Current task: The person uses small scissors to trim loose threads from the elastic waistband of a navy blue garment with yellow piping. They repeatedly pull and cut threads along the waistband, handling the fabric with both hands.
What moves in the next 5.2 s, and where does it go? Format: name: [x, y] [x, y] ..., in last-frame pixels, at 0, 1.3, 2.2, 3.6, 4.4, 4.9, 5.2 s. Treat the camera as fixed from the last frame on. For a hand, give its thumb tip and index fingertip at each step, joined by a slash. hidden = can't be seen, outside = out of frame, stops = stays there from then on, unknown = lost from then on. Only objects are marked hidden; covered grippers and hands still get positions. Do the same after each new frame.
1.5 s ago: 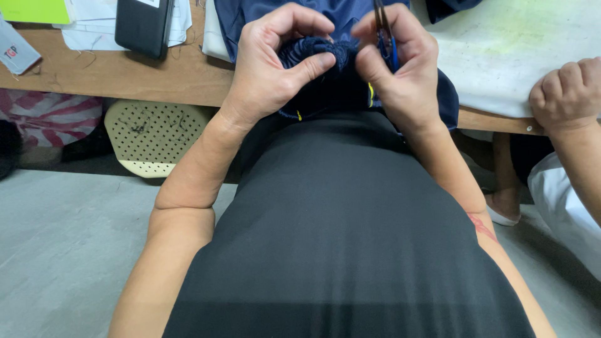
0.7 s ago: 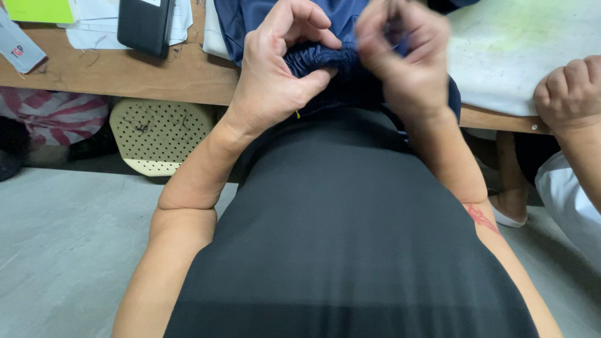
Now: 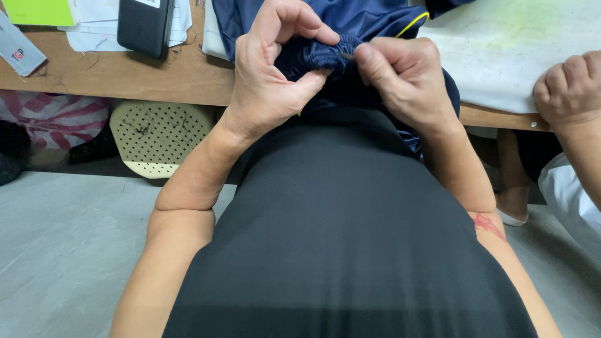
navy blue garment with elastic waistband and yellow piping: [338, 49] [338, 55] [319, 64] [336, 58] [321, 51] [314, 54] [319, 48]
small blue-handled thread scissors: [352, 57] [411, 20] hidden hidden [389, 42] [400, 16] [366, 62]
left hand: [328, 65]/[312, 30] [311, 51]/[317, 13] [286, 33]/[286, 41] [299, 66]/[283, 53] [298, 64]/[278, 38] [302, 71]/[284, 34] [290, 55]/[275, 21]
right hand: [362, 46]/[372, 76] [371, 8]/[370, 9] outside/[350, 13] unknown

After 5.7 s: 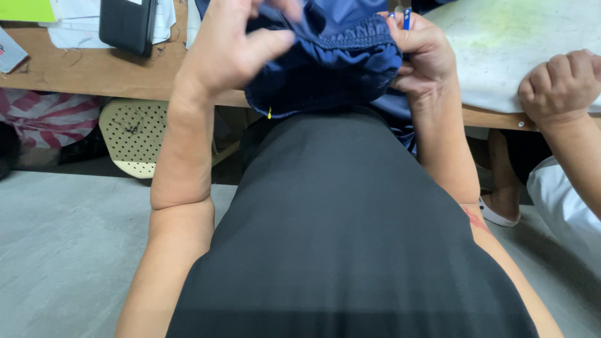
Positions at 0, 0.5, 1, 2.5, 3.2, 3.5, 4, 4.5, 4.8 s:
navy blue garment with elastic waistband and yellow piping: [331, 54] [342, 53] [341, 54] [332, 50] [324, 29] [305, 23] [294, 21] [293, 26] [299, 25]
small blue-handled thread scissors: [401, 17] [416, 17] [433, 21] [418, 31] [423, 28] [375, 42] [358, 31] outside [301, 113]
left hand: [282, 46]/[294, 35] [326, 65]/[333, 50] [333, 43]/[335, 34] outside [268, 57]/[244, 0] [281, 55]/outside [281, 60]/[238, 2] [276, 53]/[259, 6] [245, 43]/[233, 13]
right hand: [389, 25]/[381, 37] [405, 21]/[400, 39] [384, 23]/[384, 25] [413, 14]/[407, 16] [404, 25]/[412, 23] [334, 38]/[345, 33] [308, 31]/[322, 24] outside/[314, 1] [290, 114]/[287, 95]

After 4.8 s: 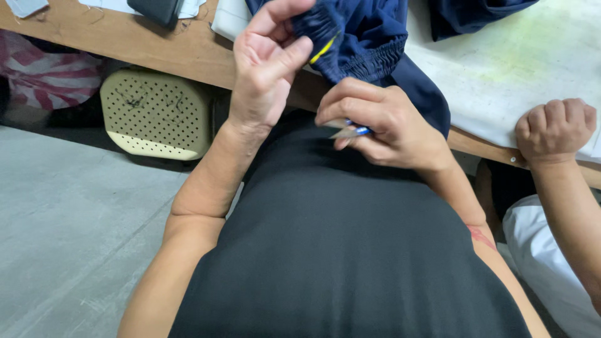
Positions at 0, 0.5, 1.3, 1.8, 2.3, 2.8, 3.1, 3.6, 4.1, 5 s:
navy blue garment with elastic waistband and yellow piping: [364, 42] [337, 46] [335, 52] [334, 46] [331, 49] [340, 54] [350, 53] [353, 43] [355, 36] [358, 43]
small blue-handled thread scissors: [353, 131] [411, 38] [397, 59] [392, 58] [404, 39] [378, 21] [404, 13] [500, 14] [380, 62] [395, 56]
left hand: [305, 49]/[299, 16] [253, 67]/[248, 40] [285, 104]/[271, 79] [282, 76]/[255, 33] [278, 89]/[266, 73] [325, 63]/[301, 16] [324, 55]/[327, 15] [319, 59]/[323, 20] [318, 57]/[329, 45] [319, 65]/[329, 67]
right hand: [340, 128]/[343, 111] [416, 27]/[393, 38] [383, 50]/[385, 42] [370, 64]/[377, 57] [367, 32]/[367, 23] [344, 40]/[343, 25] [356, 30]/[358, 12] [443, 18]/[430, 32] [368, 57]/[391, 52] [402, 53]/[408, 67]

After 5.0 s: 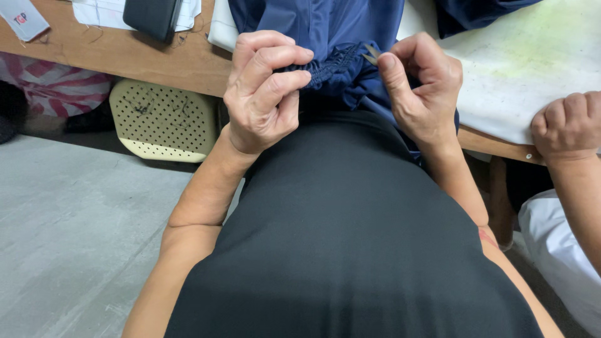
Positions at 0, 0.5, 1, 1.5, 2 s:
small blue-handled thread scissors: [376, 57] [354, 72] [365, 55] [393, 65] [389, 57]
left hand: [298, 73]/[305, 74] [303, 75]/[308, 78] [307, 80]/[309, 84] [327, 101]/[332, 63] [343, 80]/[339, 70]
right hand: [381, 54]/[390, 68] [361, 65]/[366, 83] [365, 57]/[374, 70] [374, 53]/[380, 47] [361, 62]/[369, 48]

